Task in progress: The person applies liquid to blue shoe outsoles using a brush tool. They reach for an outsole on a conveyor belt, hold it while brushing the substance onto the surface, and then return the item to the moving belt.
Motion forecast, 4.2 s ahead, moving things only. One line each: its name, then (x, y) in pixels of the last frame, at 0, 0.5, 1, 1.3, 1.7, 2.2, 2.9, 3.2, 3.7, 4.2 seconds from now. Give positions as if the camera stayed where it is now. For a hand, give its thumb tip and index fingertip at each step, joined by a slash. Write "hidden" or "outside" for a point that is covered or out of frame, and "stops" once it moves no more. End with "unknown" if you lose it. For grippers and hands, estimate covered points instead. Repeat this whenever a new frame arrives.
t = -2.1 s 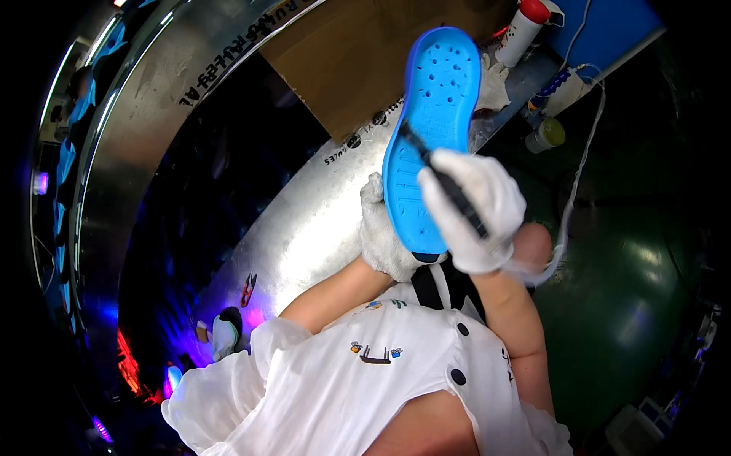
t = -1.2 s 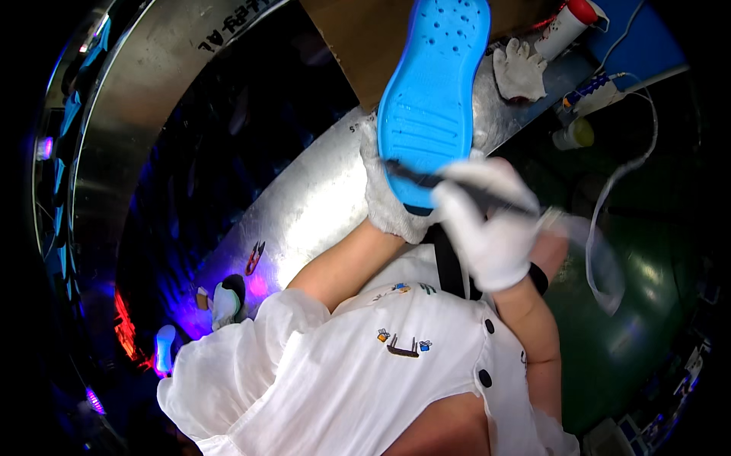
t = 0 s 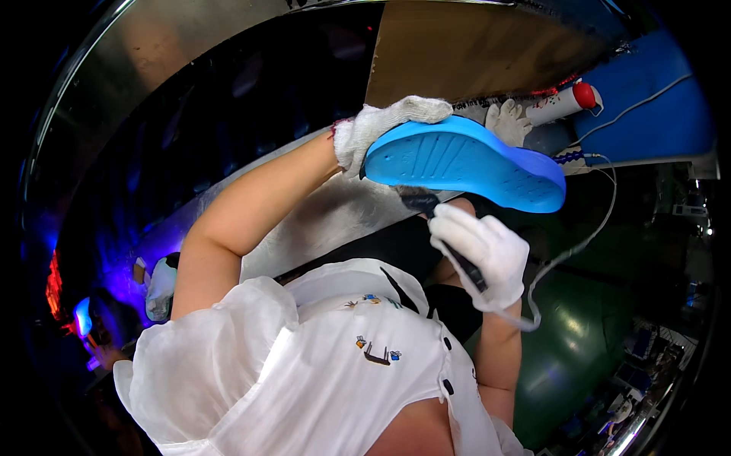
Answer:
black brush with feed tube: (448, 237) (477, 247) (531, 227) (505, 220) (502, 218) (521, 227) (477, 202) (458, 200) (476, 201) (467, 215)
blue shoe outsole: (466, 165) (471, 147) hidden hidden hidden hidden hidden hidden hidden hidden
blue shoe outsole: hidden hidden hidden hidden hidden (423, 156) (417, 158) (444, 152) (453, 150) (439, 127)
left hand: (445, 101)/(451, 132) (425, 78)/(437, 112) unknown
right hand: (446, 243)/(443, 223) (479, 235)/(478, 215) (521, 238)/(534, 211) (497, 230)/(507, 212) (500, 226)/(508, 211) (517, 221)/(523, 209) (480, 201)/(482, 195) (454, 200)/(466, 192) (447, 207)/(461, 196) (433, 224)/(447, 210)

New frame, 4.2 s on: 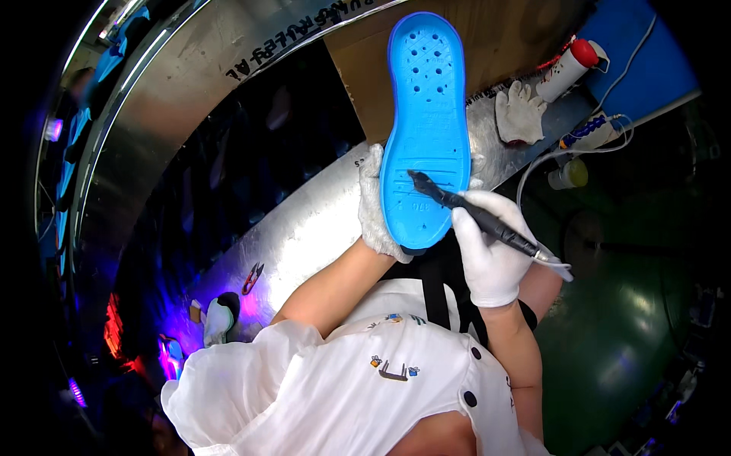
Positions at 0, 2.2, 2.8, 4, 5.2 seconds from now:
black brush with feed tube: (474, 213) (535, 239) (548, 221) (485, 180) (421, 229)
blue shoe outsole: outside outside outside (433, 179) (419, 150)
right hand: (442, 229)/(451, 212) (513, 249)/(532, 222) (542, 218)/(543, 203) (465, 185)/(475, 176) (422, 222)/(432, 210)

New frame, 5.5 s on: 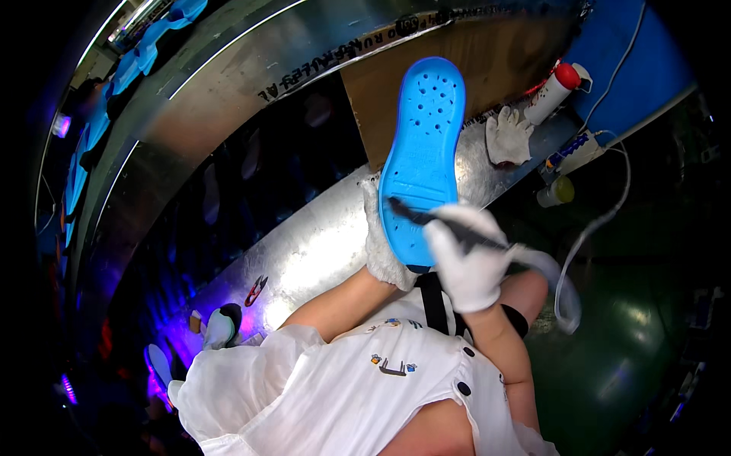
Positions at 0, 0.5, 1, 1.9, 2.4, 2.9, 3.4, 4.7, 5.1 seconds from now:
black brush with feed tube: (448, 226) (431, 247) (415, 270) (449, 254) (503, 240) (486, 239) (533, 216) (452, 239) (454, 219)
blue shoe outsole: (421, 163) (418, 157) (447, 191) (437, 169) outside outside stops
blue shoe outsole: (174, 6) (174, 6) (174, 6) (174, 6) (174, 6) outside (370, 136) (430, 176) (427, 178)
left hand: (394, 186)/(426, 179) (351, 163)/(432, 158) (396, 145)/(430, 157) (396, 118)/(409, 142) outside (230, 21)/(235, 7) (402, 261)/(414, 248) (395, 181)/(437, 176) (389, 189)/(442, 191)
right hand: (432, 225)/(443, 207) (417, 249)/(425, 231) (412, 265)/(403, 251) (454, 255)/(436, 236) (493, 262)/(512, 227) (477, 247)/(486, 227) (531, 213)/(534, 200) (446, 228)/(456, 214) (444, 219)/(452, 203)

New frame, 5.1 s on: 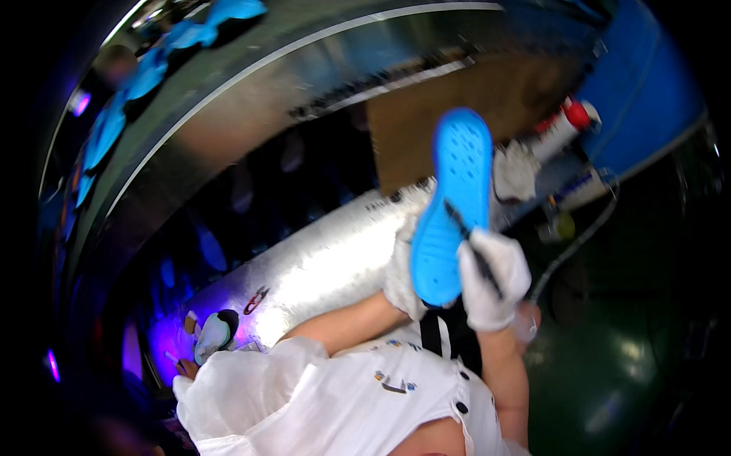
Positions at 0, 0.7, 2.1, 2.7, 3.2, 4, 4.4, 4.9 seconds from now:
black brush with feed tube: (473, 251) (440, 281) (468, 277) (488, 284) (524, 267) (535, 262) (516, 254) (492, 227)
blue shoe outsole: (452, 209) (431, 198) (463, 225) (440, 210) hidden hidden hidden hidden
blue shoe outsole: (166, 32) (166, 32) (166, 32) (166, 32) (166, 32) (430, 214) (419, 222) (447, 226)
left hand: (409, 212)/(459, 220) (389, 200)/(445, 195) (438, 181)/(454, 187) (426, 162)/(437, 183) outside (413, 280)/(414, 274) (373, 212)/(409, 224) (404, 222)/(458, 236)
right hand: (463, 249)/(473, 236) (432, 277)/(441, 266) (451, 288)/(448, 272) (481, 277)/(481, 260) (515, 280)/(531, 258) (526, 263)/(534, 251) (515, 254)/(517, 244) (481, 226)/(489, 222)

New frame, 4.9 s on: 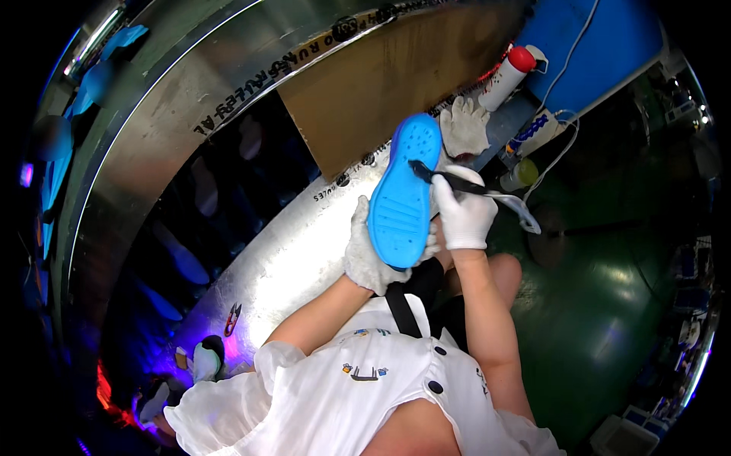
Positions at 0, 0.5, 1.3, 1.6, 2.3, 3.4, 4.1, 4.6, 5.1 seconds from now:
black brush with feed tube: (455, 182) (440, 223) (396, 259) (409, 247) (382, 287) (437, 261) (459, 268) (493, 241) (482, 225)
blue shoe outsole: (405, 190) (409, 190) (375, 165) (369, 172) (401, 203) (373, 192) hidden hidden hidden
blue shoe outsole: (110, 49) (110, 49) (110, 49) (110, 49) hidden hidden hidden (157, 86) (370, 215)
left hand: (360, 196)/(420, 199) (352, 208)/(410, 195) (317, 199)/(396, 185) (305, 195)/(387, 171) (345, 164)/(378, 178) (320, 158)/(353, 167) outside (183, 181)/(166, 133) (362, 253)/(354, 242)
right hand: (442, 183)/(450, 178) (423, 215)/(430, 204) (389, 259)/(394, 242) (393, 255)/(398, 243) (381, 284)/(371, 273) (418, 281)/(410, 263) (452, 280)/(460, 249) (489, 241)/(491, 219) (474, 220)/(474, 208)

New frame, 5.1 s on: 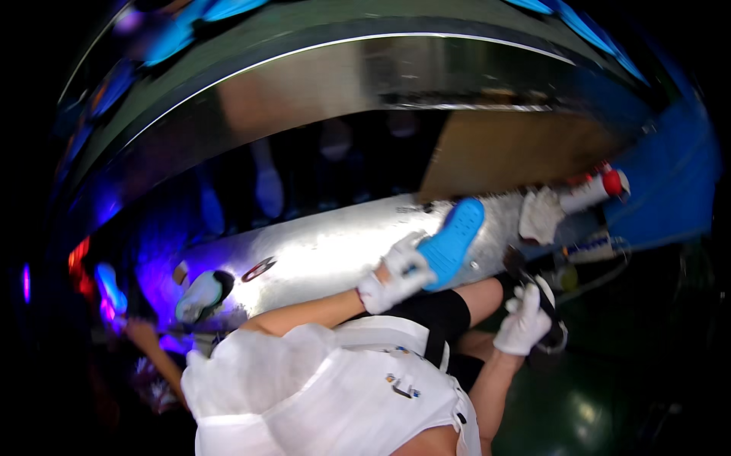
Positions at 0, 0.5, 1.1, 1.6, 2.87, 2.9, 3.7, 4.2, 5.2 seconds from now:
black brush with feed tube: (535, 291) (506, 264) (527, 275) (489, 292) (480, 314) (490, 312) (539, 335) (530, 307) (500, 277)
blue shoe outsole: (451, 244) (460, 245) (482, 230) (476, 211) (495, 244) (495, 244) (493, 116) hidden hidden
blue shoe outsole: outside outside outside outside outside outside outside outside (453, 226)
left hand: (426, 273)/(423, 260) (434, 230)/(474, 262) (438, 223)/(488, 245) (430, 198)/(495, 220) (482, 198)/(487, 216) (488, 194)/(491, 217) (447, 49)/(525, 81) outside (415, 209)/(456, 236)
right hand: (532, 283)/(533, 275) (499, 258)/(502, 259) (507, 264)/(520, 256) (474, 285)/(485, 275) (477, 315)/(476, 295) (484, 311)/(485, 290) (515, 342)/(537, 323) (525, 308)/(534, 293) (507, 280)/(506, 275)

